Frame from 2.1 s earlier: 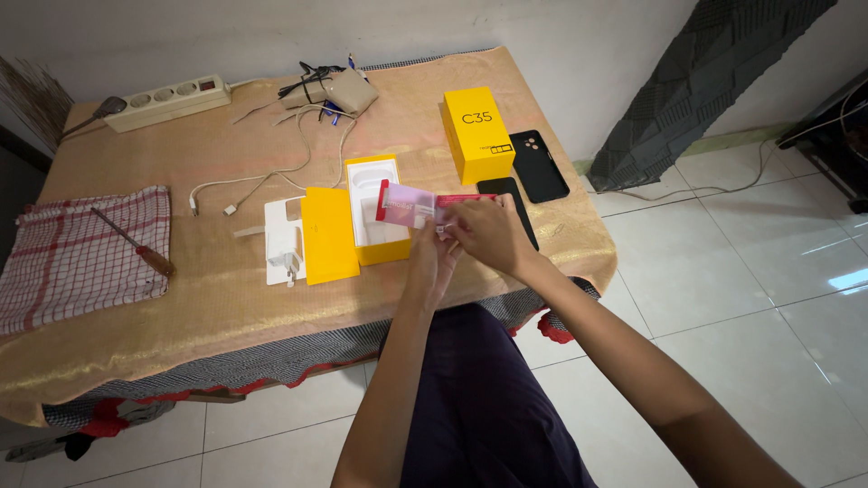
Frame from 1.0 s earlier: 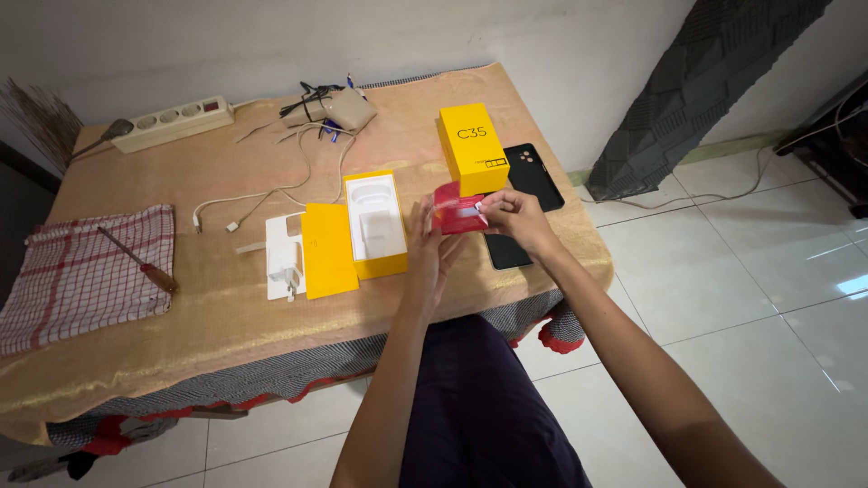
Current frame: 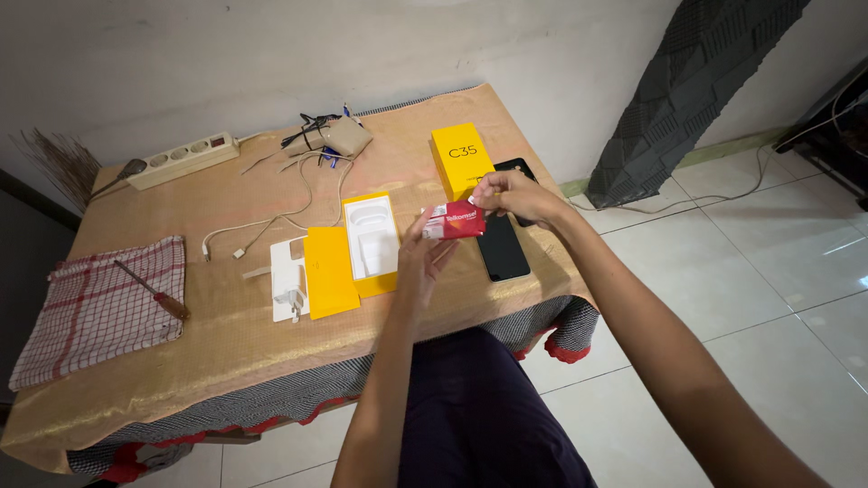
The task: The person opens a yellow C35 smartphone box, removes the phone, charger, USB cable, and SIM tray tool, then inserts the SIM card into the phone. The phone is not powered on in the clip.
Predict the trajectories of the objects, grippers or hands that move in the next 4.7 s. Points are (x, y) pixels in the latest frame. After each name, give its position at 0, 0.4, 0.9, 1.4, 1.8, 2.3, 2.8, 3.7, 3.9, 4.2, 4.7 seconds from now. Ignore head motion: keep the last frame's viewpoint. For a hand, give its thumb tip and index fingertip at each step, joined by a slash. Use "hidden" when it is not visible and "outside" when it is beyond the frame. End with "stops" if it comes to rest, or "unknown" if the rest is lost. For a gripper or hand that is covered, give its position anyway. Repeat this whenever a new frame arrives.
red SIM card package: (454, 221) (448, 217) (441, 206) (392, 164) (388, 179) (386, 184) (396, 170) (387, 175) stops
tiny white SIM card: (472, 199) (469, 207) (455, 191) (407, 144) (398, 157) (395, 152) (393, 147) (540, 220) (555, 234) (571, 243) (559, 235)
left hand: (433, 237)/(429, 208) (432, 226)/(428, 206) (422, 210)/(425, 205) (367, 165)/(363, 159) (364, 175)/(365, 175) (373, 186)/(372, 188) (382, 154)/(378, 152) (488, 227)/(486, 220) (511, 238)/(509, 232) (528, 252)/(520, 238) (510, 230)/(501, 220)
right hand: (477, 203)/(477, 203) (471, 207)/(474, 208) (461, 194)/(463, 195) (410, 145)/(413, 144) (402, 156)/(404, 154) (398, 177)/(400, 164) (397, 146)/(404, 146) (545, 221)/(542, 222) (562, 236)/(558, 238) (579, 244)/(574, 245) (564, 236)/(559, 237)

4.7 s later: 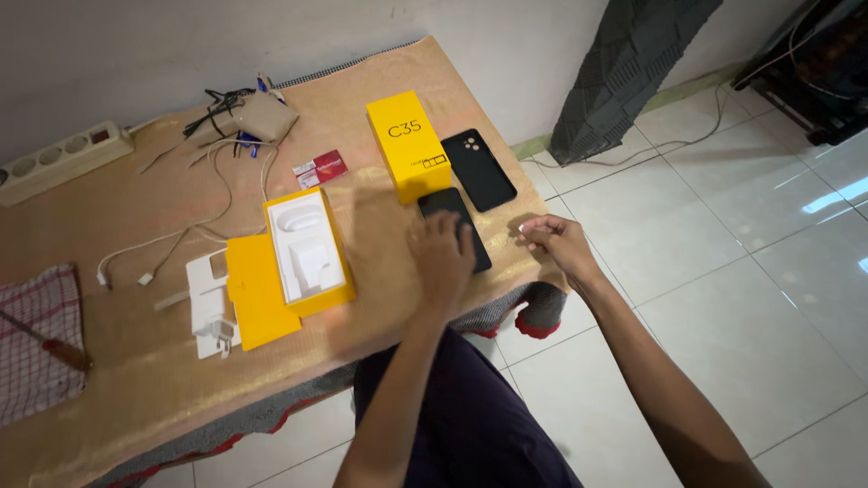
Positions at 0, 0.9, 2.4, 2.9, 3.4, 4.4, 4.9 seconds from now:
tiny white SIM card: (522, 228) (469, 183) (478, 118) (474, 130) (473, 136) (482, 134) (468, 150)
black SIM tray: (434, 161) (440, 153) (465, 135) (461, 138) (461, 142) (463, 146) (455, 150)
left hand: (466, 229)/(456, 217) (445, 159)/(439, 153) (441, 138)/(447, 135) (432, 143)/(436, 140) (431, 145)/(437, 142) (435, 160)/(440, 154) (444, 139)/(450, 127)
right hand: (528, 229)/(523, 230) (475, 186)/(470, 182) (488, 122)/(483, 122) (487, 135)/(479, 131) (482, 141)/(477, 137) (489, 140)/(486, 128) (474, 153)/(472, 149)

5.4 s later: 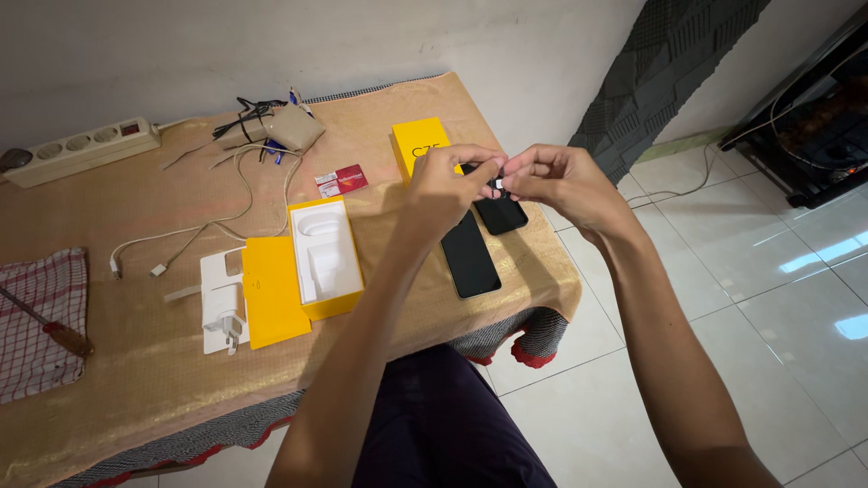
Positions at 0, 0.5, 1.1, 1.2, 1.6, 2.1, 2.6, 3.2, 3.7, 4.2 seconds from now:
tiny white SIM card: (499, 184) (496, 191) (492, 198) (494, 205) (513, 231) (526, 252) (526, 254) (501, 241) (471, 221) (472, 221)
black SIM tray: (496, 184) (495, 192) (492, 201) (494, 208) (515, 231) (529, 251) (529, 253) (503, 242) (473, 223) (476, 219)
smartphone with black screen: (468, 255) (468, 255) (468, 255) (468, 255) (468, 255) (468, 255) (472, 245) (462, 229) (411, 198) (405, 199)
left hand: (499, 161)/(502, 158) (495, 168)/(498, 162) (488, 203)/(489, 202) (489, 207)/(490, 207) (472, 226)/(465, 235) (499, 255)/(440, 242) (492, 254)/(436, 241) (460, 218)/(461, 221) (410, 185)/(407, 173) (404, 192)/(388, 174)
right hand: (511, 183)/(506, 176) (505, 192)/(500, 194) (500, 200)/(501, 182) (500, 208)/(504, 193) (519, 235)/(525, 224) (534, 255)/(541, 248) (535, 257)/(540, 250) (513, 246)/(517, 235) (485, 224)/(493, 212) (481, 224)/(493, 211)

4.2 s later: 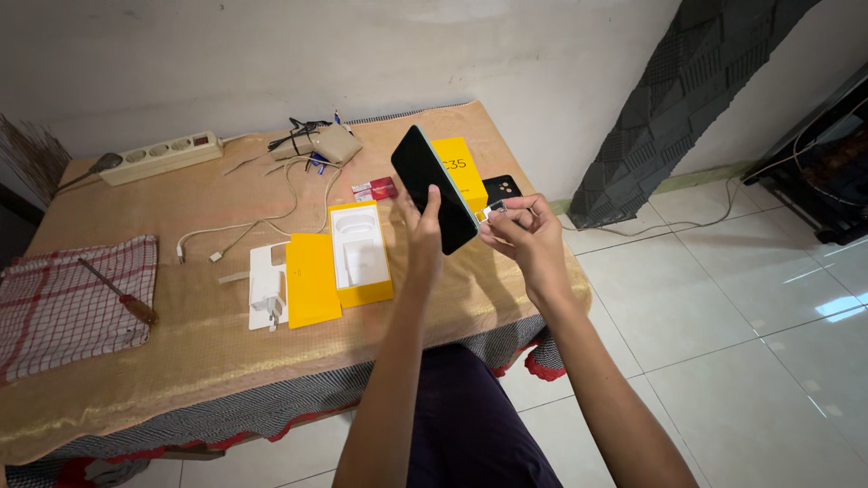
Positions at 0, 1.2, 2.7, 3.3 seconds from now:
smartphone with black screen: (434, 188) (436, 188) (449, 187) (456, 192)
left hand: (432, 189)/(419, 176) (441, 197)/(398, 183) (455, 197)/(406, 180) (447, 201)/(409, 183)
right hand: (496, 214)/(507, 205) (489, 219)/(500, 215) (499, 222)/(508, 222) (493, 236)/(505, 218)

